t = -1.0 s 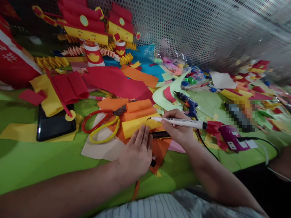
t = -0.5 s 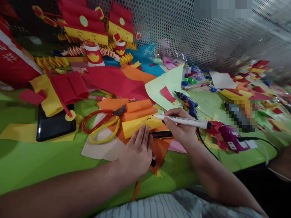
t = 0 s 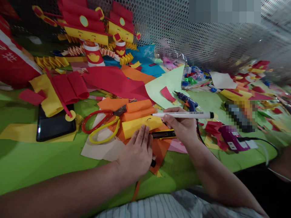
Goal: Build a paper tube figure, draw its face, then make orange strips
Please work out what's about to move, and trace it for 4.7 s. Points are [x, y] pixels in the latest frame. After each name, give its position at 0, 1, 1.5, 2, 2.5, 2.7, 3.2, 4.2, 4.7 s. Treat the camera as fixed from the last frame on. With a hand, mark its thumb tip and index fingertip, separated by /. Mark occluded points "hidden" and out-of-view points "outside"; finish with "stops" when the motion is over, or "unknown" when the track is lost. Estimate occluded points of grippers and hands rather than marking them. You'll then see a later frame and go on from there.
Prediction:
white marker pen: [183, 115] [181, 115] [177, 116] [179, 117] [185, 116] [187, 119] [182, 119] stops
yellow and orange paper tube figure: [140, 118] [140, 118] [140, 118] [140, 118] [140, 118] [140, 118] [139, 117] [149, 110] [150, 110]
black marker cap: [153, 163] [154, 164] [153, 163] [153, 163] [153, 164] [153, 164] [151, 170] [124, 122] [124, 122]
left hand: [153, 152]/[150, 136] [155, 154]/[150, 136] [155, 154]/[150, 136] [155, 152]/[150, 136] [155, 153]/[150, 136] [154, 152]/[151, 136] [145, 153]/[140, 154] [137, 121]/[137, 120] [139, 122]/[136, 124]

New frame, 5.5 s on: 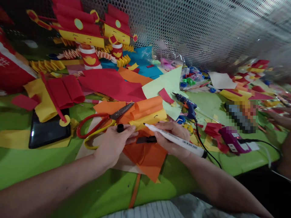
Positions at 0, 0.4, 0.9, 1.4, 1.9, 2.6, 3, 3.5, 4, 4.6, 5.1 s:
right hand: [154, 131]/[156, 131] [154, 129]/[156, 130] [153, 129]/[156, 130] [153, 129]/[155, 130] [156, 129]/[157, 129] [155, 129]/[156, 129] [156, 129]/[157, 129] [155, 128]/[155, 129] [156, 127]/[156, 128] [156, 126]/[159, 127] [155, 128]/[155, 130]

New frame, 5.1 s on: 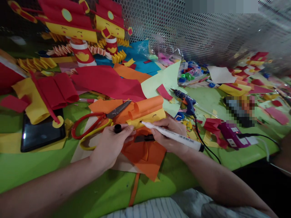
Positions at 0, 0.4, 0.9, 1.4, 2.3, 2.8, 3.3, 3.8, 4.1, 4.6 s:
white marker pen: [172, 135] [173, 133] [175, 133] [176, 133] [172, 135] [183, 133] [205, 134] [181, 130] [179, 130] [177, 130]
right hand: [152, 127]/[153, 128] [153, 125]/[155, 126] [154, 124]/[156, 125] [155, 125]/[157, 125] [151, 127]/[152, 128] [162, 127]/[162, 122] [171, 130]/[167, 120] [157, 124]/[158, 124] [156, 124]/[156, 124] [156, 123]/[155, 123]

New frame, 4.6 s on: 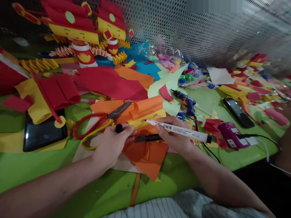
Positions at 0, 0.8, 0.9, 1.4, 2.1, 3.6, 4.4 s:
white marker pen: [178, 130] [174, 133] [174, 133] [176, 132] [177, 131] [174, 134] [174, 134]
right hand: [157, 123]/[156, 123] [152, 126]/[151, 127] [152, 126]/[150, 127] [154, 125]/[153, 125] [155, 124]/[154, 125] [153, 126]/[151, 128] [152, 127]/[152, 128]

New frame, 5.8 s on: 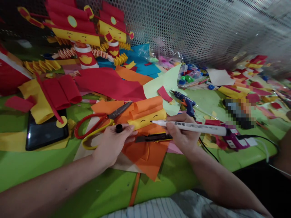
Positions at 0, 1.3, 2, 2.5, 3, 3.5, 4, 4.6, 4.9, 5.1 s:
white marker pen: [191, 127] [173, 130] [174, 130] [174, 130] [177, 131] [173, 131] [174, 131] [173, 130] [175, 130] [176, 131]
right hand: [165, 125]/[166, 123] [153, 126]/[153, 124] [152, 125]/[153, 124] [152, 125]/[153, 124] [154, 126]/[155, 125] [151, 126]/[151, 127] [152, 126]/[152, 125] [152, 125]/[153, 125] stops

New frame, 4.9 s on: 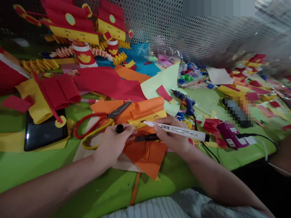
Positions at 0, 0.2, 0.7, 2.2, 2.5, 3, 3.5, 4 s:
white marker pen: [176, 130] [177, 130] [176, 131] [172, 118] [170, 121] [170, 122] [171, 123] [177, 122]
yellow and orange paper tube figure: [148, 113] [148, 113] [148, 113] [139, 109] [138, 111] [137, 113] stops
black marker cap: [120, 128] [119, 128] [120, 128] [106, 117] [103, 119] [104, 122] stops
left hand: [138, 126]/[135, 129] [137, 126]/[135, 128] [137, 127]/[135, 129] [123, 121]/[119, 119] [122, 122]/[116, 121] [123, 125]/[114, 126] [122, 124]/[115, 126] [120, 124]/[120, 123]
right hand: [153, 125]/[154, 124] [154, 126]/[155, 125] [154, 126]/[155, 125] [160, 117]/[160, 107] [159, 120]/[159, 111] [158, 119]/[158, 111] [160, 118]/[159, 112] [165, 115]/[165, 107]

